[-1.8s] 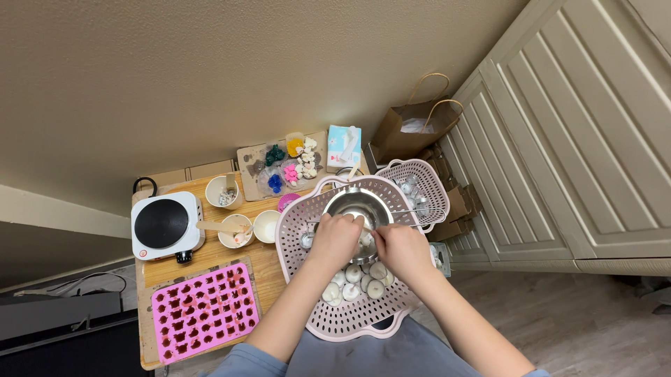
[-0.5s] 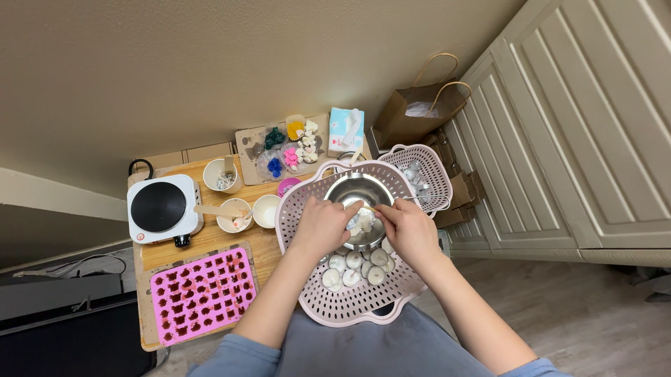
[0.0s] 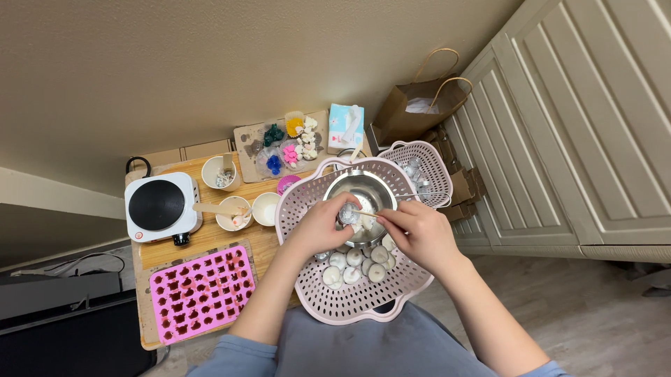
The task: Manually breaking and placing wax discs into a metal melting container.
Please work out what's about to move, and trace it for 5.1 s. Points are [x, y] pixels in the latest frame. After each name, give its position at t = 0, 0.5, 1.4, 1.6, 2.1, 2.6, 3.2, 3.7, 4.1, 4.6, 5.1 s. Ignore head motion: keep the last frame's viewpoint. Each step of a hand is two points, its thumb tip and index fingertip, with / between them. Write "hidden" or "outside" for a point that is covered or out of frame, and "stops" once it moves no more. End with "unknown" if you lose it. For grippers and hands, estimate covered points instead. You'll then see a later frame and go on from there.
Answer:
wooden craft stick: [368, 214] [364, 221] [362, 221] [364, 221] [360, 227] [381, 207] [376, 213] [376, 216] [377, 215] stops
tealight in aluminum cup: [347, 215] [351, 218] [352, 218] [353, 220] [352, 223] [336, 215] [307, 214] [309, 217] [310, 223] [310, 229] [310, 229]
tealight in aluminum cup: [338, 261] [338, 261] [338, 261] [338, 261] [338, 261] [338, 261] [338, 261] [338, 261] [338, 261] [337, 257] [350, 253]
left hand: [352, 228]/[356, 206] [356, 224]/[357, 201] [353, 224]/[356, 201] [352, 222]/[359, 202] [347, 225]/[354, 202] [337, 224]/[330, 198] [302, 221]/[301, 199] [306, 229]/[306, 198] [313, 233]/[305, 225] [320, 271]/[329, 258] [353, 266]/[352, 238]
right hand: [381, 220]/[382, 214] [377, 227]/[376, 224] [376, 228]/[377, 224] [378, 229]/[378, 225] [372, 231]/[366, 231] [396, 214]/[387, 216] [388, 224]/[386, 216] [387, 226]/[387, 220] [388, 227]/[388, 221] [392, 225]/[392, 218] [391, 227]/[385, 232]

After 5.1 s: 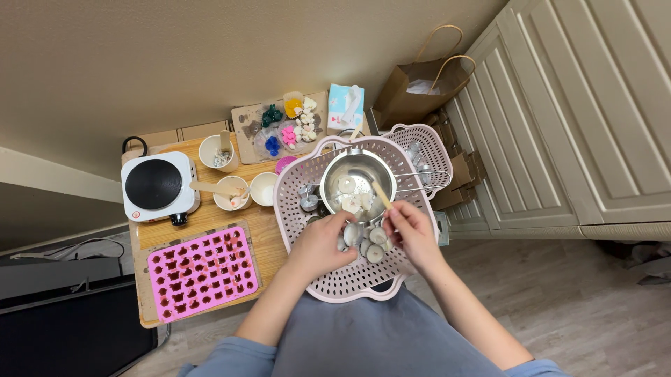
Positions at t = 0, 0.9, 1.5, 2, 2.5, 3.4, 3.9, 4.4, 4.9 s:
wooden craft stick: [382, 196] [382, 200] [379, 225] [373, 225] [369, 224] [362, 221] [365, 219] [357, 217] [355, 214]
tealight in aluminum cup: [351, 234] [356, 214] [359, 211] [360, 213] [359, 211] [354, 209] [356, 208] [350, 204] [351, 204]
left hand: [354, 249]/[353, 222] [373, 224]/[371, 200] [370, 216]/[364, 205] [366, 218]/[365, 205] [367, 214]/[362, 203] [365, 212]/[357, 202] [368, 219]/[361, 204] [359, 208]/[353, 197] [358, 211]/[352, 199]
right hand: [393, 211]/[386, 216] [395, 213]/[387, 222] [397, 234]/[393, 233] [388, 233]/[379, 242] [382, 230]/[374, 240] [371, 227]/[363, 237] [373, 223]/[370, 230] [365, 220]/[358, 233] [363, 216]/[360, 232]

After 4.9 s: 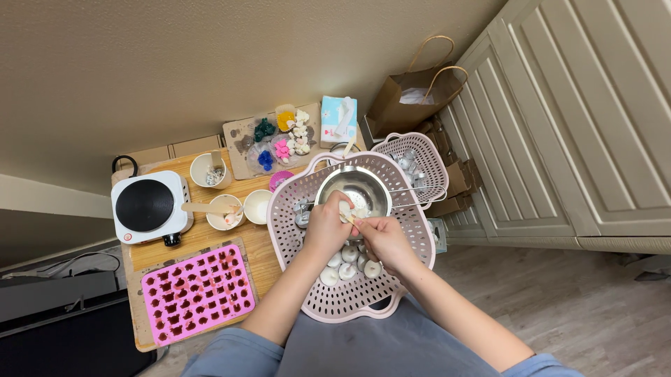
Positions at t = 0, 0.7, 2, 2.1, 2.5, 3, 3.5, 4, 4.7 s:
left hand: [354, 216]/[347, 204] [353, 218]/[344, 203] [361, 217]/[350, 194] [361, 221]/[350, 197] [358, 224]/[356, 212] [360, 219]/[354, 209] [363, 223]/[356, 205] [364, 227]/[357, 215] [357, 238]/[359, 223]
right hand: [358, 220]/[356, 237] [356, 214]/[358, 232] [375, 222]/[373, 223] [374, 224]/[373, 227] [370, 227]/[370, 236] [364, 226]/[362, 235] [363, 222]/[360, 231] [365, 223]/[361, 224] [366, 225]/[365, 238]

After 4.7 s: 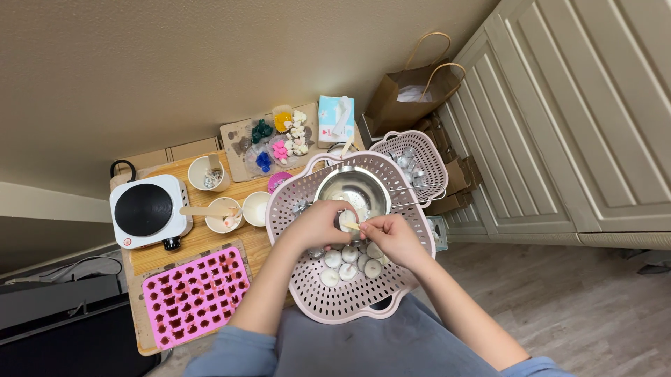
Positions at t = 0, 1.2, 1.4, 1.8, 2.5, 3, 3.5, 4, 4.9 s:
wooden craft stick: [352, 225] [350, 230] [352, 229] [357, 224] [354, 224] [353, 223] [353, 223] [355, 218] [368, 216]
tealight in aluminum cup: [348, 220] [345, 223] [347, 219] [351, 215] [349, 215] [347, 214] [347, 215] [343, 214] [336, 210]
left hand: [352, 239]/[355, 224] [353, 243]/[353, 237] [355, 238]/[352, 230] [349, 226]/[357, 214] [341, 208]/[353, 220] [340, 206]/[356, 216] [339, 205]/[355, 215] [334, 202]/[347, 207] [340, 223]/[344, 199]
right hand: [362, 226]/[361, 239] [359, 231]/[358, 244] [363, 228]/[363, 243] [367, 226]/[366, 240] [363, 226]/[361, 242] [363, 225]/[360, 239] [361, 227]/[357, 238] [364, 222]/[361, 237] [374, 219]/[376, 217]

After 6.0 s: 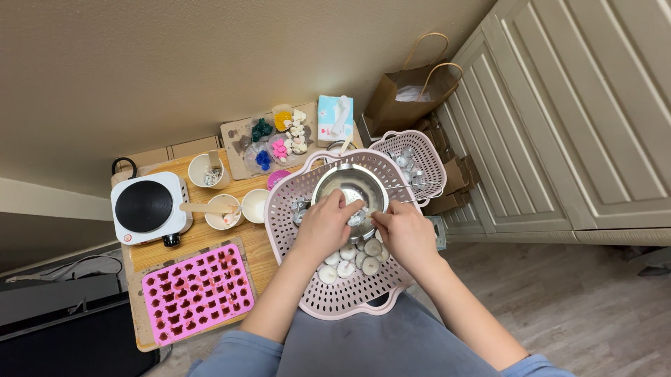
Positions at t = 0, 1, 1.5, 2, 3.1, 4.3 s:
wooden craft stick: hidden hidden [370, 206] [365, 212] [363, 218] [360, 216]
left hand: [345, 225]/[361, 203] [364, 213]/[358, 211] [347, 224]/[341, 203] [354, 221]/[349, 194] [354, 231]/[346, 206] [362, 223]/[360, 207]

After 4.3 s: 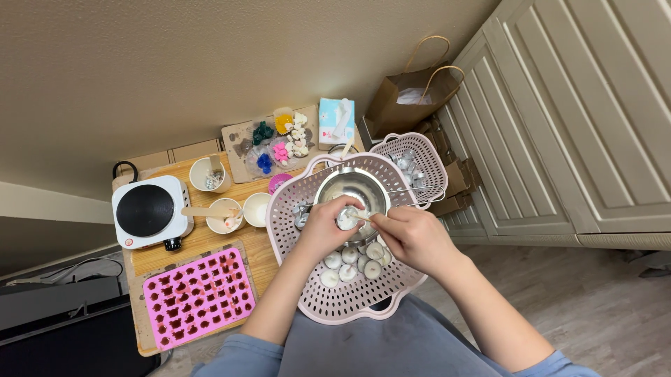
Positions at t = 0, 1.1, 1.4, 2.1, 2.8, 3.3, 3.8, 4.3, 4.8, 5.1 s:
wooden craft stick: [360, 217] [359, 208] [355, 210] [353, 212] [364, 199] [361, 205] [354, 215] [355, 206] [352, 209] [352, 218]
tealight in aluminum cup: [347, 218] [342, 211] hidden hidden [343, 200] [345, 208] [347, 205] [343, 203] [341, 207] [346, 217]
left hand: [362, 223]/[360, 207] [351, 219]/[347, 199] [331, 212]/[337, 199] [335, 205]/[337, 206] [338, 212]/[347, 190] [351, 217]/[353, 198] [358, 213]/[353, 197] [355, 208]/[349, 192] [351, 218]/[349, 202] [358, 232]/[359, 218]
right hand: [377, 230]/[374, 221] [375, 214]/[373, 208] [365, 219]/[364, 210] [361, 221]/[359, 213] [377, 209]/[378, 204] [375, 211]/[380, 209] [371, 218]/[367, 218] [372, 213]/[367, 211] [371, 214]/[364, 213] [368, 223]/[362, 221]

